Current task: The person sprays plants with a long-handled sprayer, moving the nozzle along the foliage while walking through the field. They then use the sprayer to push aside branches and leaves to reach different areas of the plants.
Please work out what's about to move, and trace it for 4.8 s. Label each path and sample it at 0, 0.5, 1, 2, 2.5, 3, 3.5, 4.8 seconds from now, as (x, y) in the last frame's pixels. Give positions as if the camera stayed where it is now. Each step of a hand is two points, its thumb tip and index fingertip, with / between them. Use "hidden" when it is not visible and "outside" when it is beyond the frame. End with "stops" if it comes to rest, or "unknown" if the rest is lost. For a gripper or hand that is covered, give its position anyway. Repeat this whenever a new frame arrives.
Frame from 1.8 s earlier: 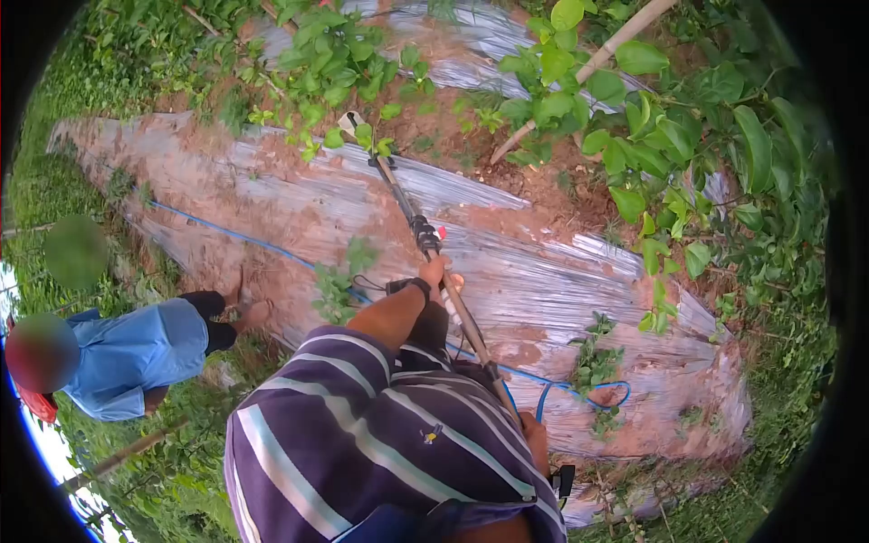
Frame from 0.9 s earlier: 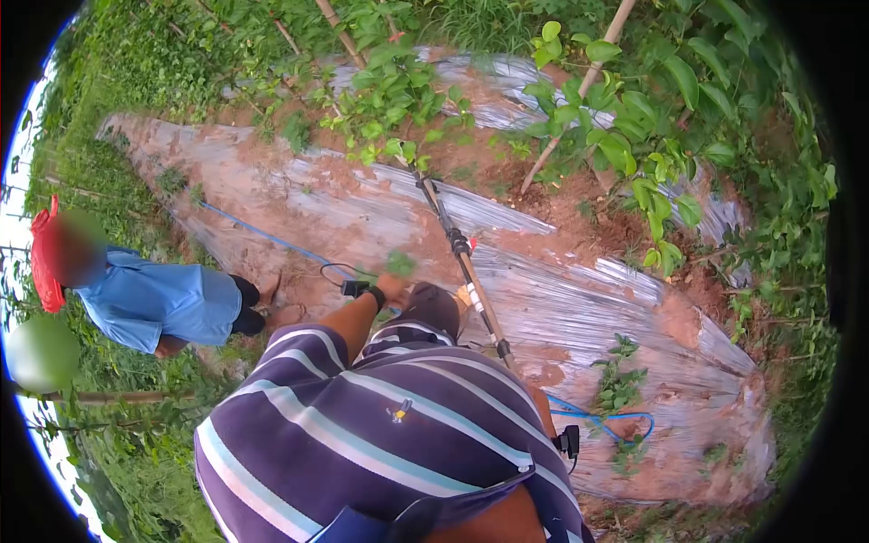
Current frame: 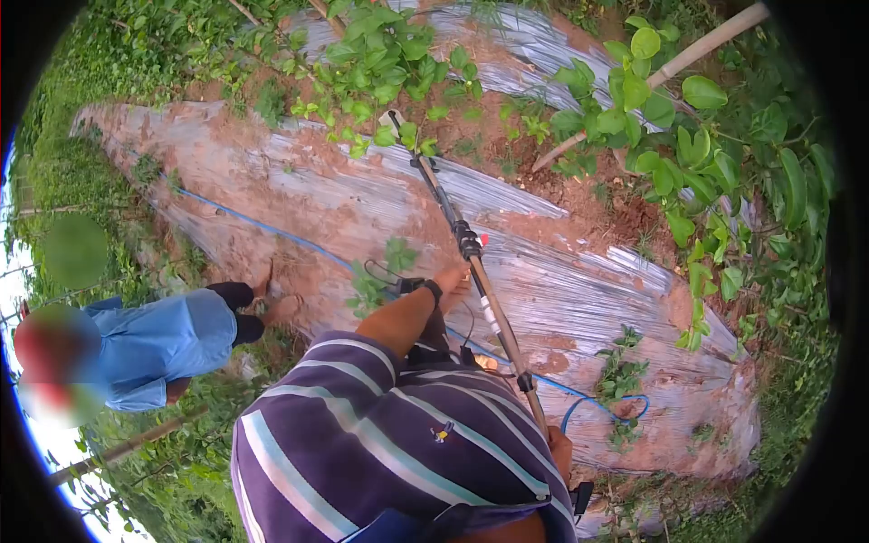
long-handled sprayer wand: (471, 250) (456, 238) (449, 247) (467, 258) (467, 256) (471, 254) (466, 262) (475, 268)
left hand: (471, 264)/(469, 276) (473, 246)/(473, 252) (456, 282)/(453, 277) (481, 272)/(479, 275) (478, 269)/(477, 276) (480, 261)/(484, 267) (476, 269)/(477, 277) (488, 282)/(488, 283)
right hand: (538, 433)/(543, 437) (521, 441)/(517, 445) (516, 441)/(507, 445) (524, 448)/(531, 450) (520, 450)/(524, 452) (533, 444)/(538, 449) (521, 452)/(522, 455) (530, 452)/(530, 460)

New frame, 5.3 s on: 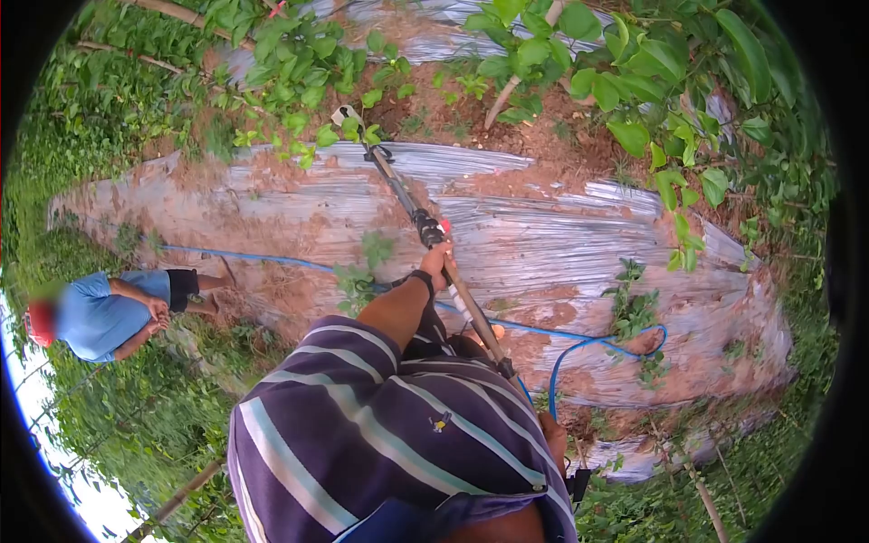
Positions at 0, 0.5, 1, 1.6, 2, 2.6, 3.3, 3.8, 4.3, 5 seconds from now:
long-handled sprayer wand: (433, 236) (432, 241) (433, 242) (433, 242) (433, 242) (427, 250) (416, 264) (331, 215) (272, 167) (260, 173)
left hand: (453, 245)/(452, 247) (449, 248)/(454, 250) (449, 248)/(455, 252) (448, 248)/(453, 252) (447, 246)/(454, 254) (451, 268)/(447, 268) (447, 268)/(447, 268) (362, 220)/(364, 220) (294, 169)/(295, 176) (291, 182)/(293, 188)
right hand: (533, 422)/(538, 425) (529, 425)/(532, 423) (529, 427)/(528, 419) (527, 425)/(529, 421) (526, 426)/(527, 417) (522, 420)/(521, 424) (528, 424)/(532, 423) (461, 351)/(468, 347) (368, 278)/(377, 273) (315, 281)/(327, 289)

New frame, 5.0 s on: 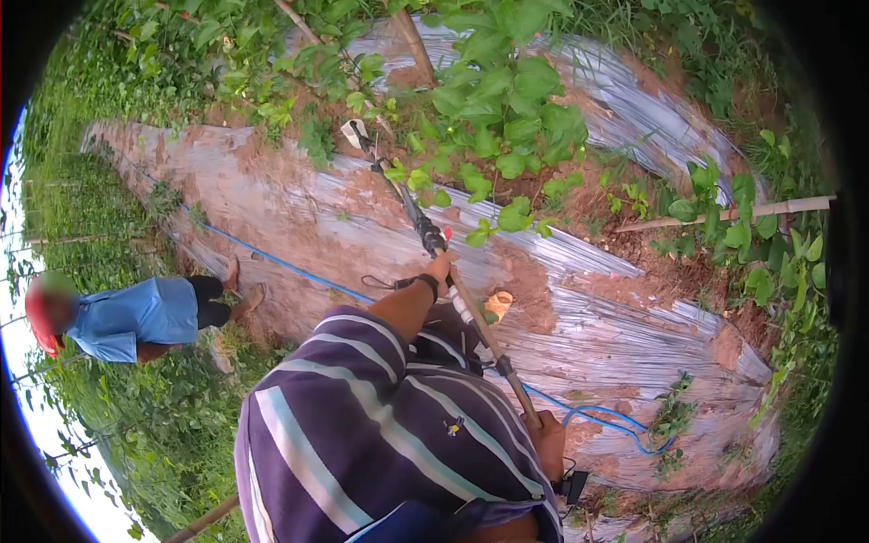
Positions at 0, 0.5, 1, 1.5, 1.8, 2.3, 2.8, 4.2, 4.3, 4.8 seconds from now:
long-handled sprayer wand: (434, 243) (370, 265) (342, 257) (360, 254) (355, 263) (351, 275) (344, 279) (334, 276) stops
left hand: (453, 255)/(451, 261) (405, 276)/(407, 277) (374, 264)/(377, 269) (376, 270)/(376, 274) (375, 282)/(375, 285) (377, 299)/(374, 297) (369, 301)/(365, 298) (358, 276)/(362, 285) (357, 276)/(361, 280) (360, 283)/(360, 283)
right hand: (525, 417)/(533, 424) (428, 455)/(434, 458) (388, 456)/(395, 464) (377, 450)/(379, 455) (374, 446)/(376, 454) (371, 453)/(372, 463) (372, 453)/(371, 462) (346, 455)/(359, 463) (349, 453)/(356, 465) (360, 454)/(366, 461)

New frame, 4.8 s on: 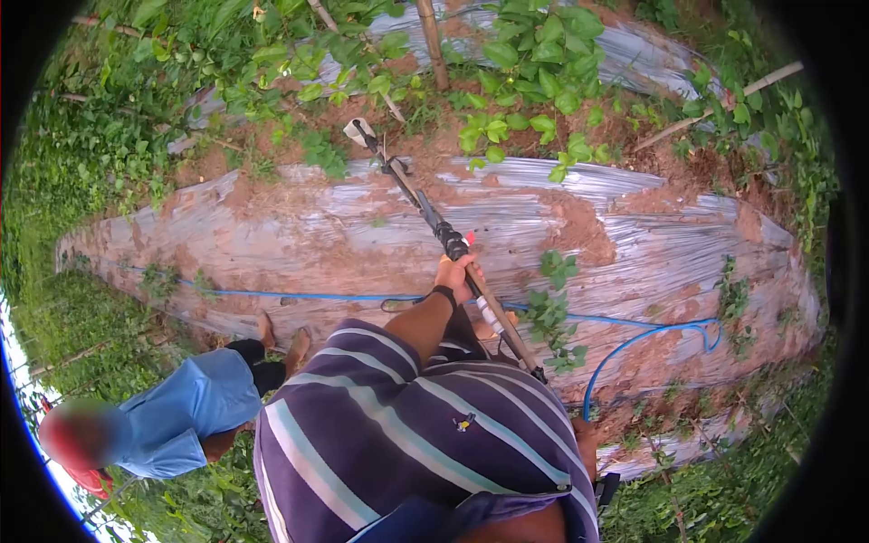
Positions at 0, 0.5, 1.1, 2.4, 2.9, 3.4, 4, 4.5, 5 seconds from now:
long-handled sprayer wand: (456, 247) (457, 253) (459, 253) (473, 245) (474, 247) (465, 242) (461, 244) (456, 228) (447, 206)
left hand: (476, 255)/(474, 256) (475, 261)/(474, 266) (478, 265)/(473, 264) (488, 256)/(485, 258) (480, 253)/(480, 256) (479, 251)/(481, 255) (481, 253)/(479, 255) (482, 234)/(485, 240) (483, 213)/(484, 225)
right hand: (563, 426)/(569, 429) (559, 430)/(561, 436) (558, 424)/(566, 433) (563, 417)/(567, 427) (556, 421)/(561, 426) (556, 423)/(562, 426) (561, 422)/(565, 427) (579, 414)/(585, 421) (588, 392)/(594, 408)

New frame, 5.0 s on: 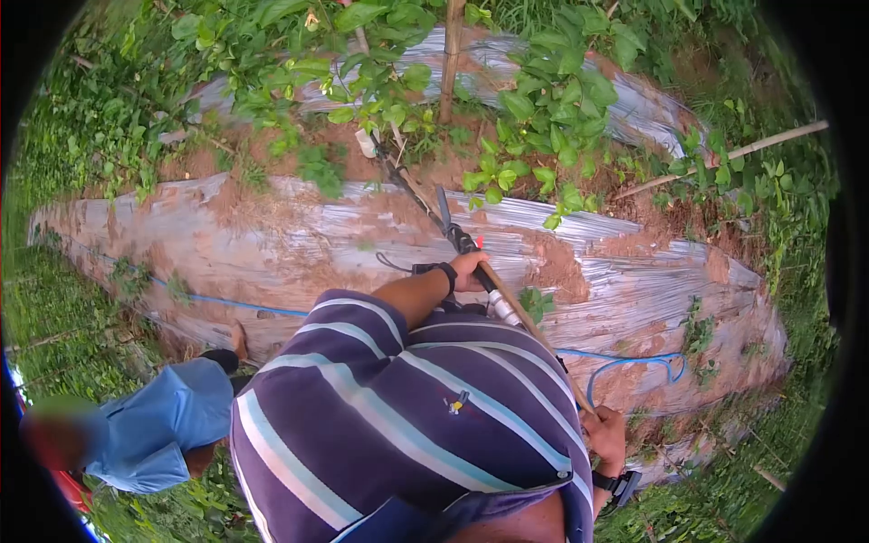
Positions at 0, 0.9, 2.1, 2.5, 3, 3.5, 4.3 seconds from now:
long-handled sprayer wand: (466, 247) (451, 269) (357, 205) (356, 195) (357, 191) (355, 192) (344, 185)
left hand: (491, 255)/(490, 265) (470, 283)/(466, 283) (379, 211)/(379, 216) (379, 207)/(380, 212) (379, 205)/(380, 210) (377, 204)/(379, 209) (368, 205)/(372, 213)
right hand: (584, 412)/(588, 425) (540, 446)/(541, 440) (482, 320)/(499, 329) (476, 307)/(492, 314) (477, 302)/(492, 310) (477, 302)/(491, 309) (493, 282)/(510, 290)

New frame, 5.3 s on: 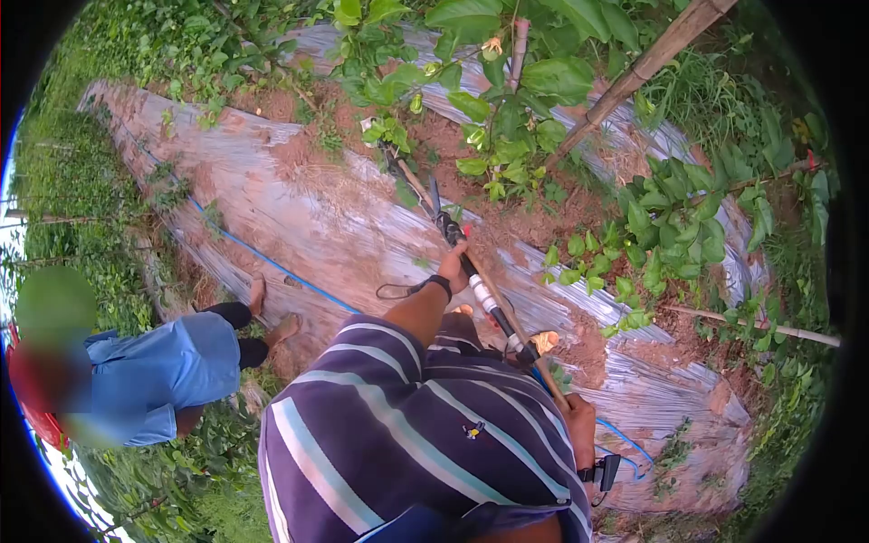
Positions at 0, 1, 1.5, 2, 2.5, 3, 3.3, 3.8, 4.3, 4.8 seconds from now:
long-handled sprayer wand: (454, 235) (462, 252) (464, 241) (451, 244) (448, 245) (444, 242) (443, 244) (443, 244) (468, 245) (471, 241)
left hand: (467, 243)/(475, 251) (475, 264)/(473, 266) (478, 249)/(474, 253) (472, 253)/(469, 257) (472, 253)/(468, 257) (470, 252)/(468, 256) (467, 253)/(466, 256) (467, 256)/(465, 261) (479, 253)/(480, 257) (479, 262)/(465, 261)
right hand: (557, 400)/(565, 410) (556, 410)/(555, 414) (554, 406)/(564, 407) (543, 411)/(547, 415) (542, 412)/(546, 415) (539, 413)/(543, 418) (536, 415)/(541, 419) (532, 415)/(536, 418) (555, 401)/(556, 408) (563, 398)/(562, 410)

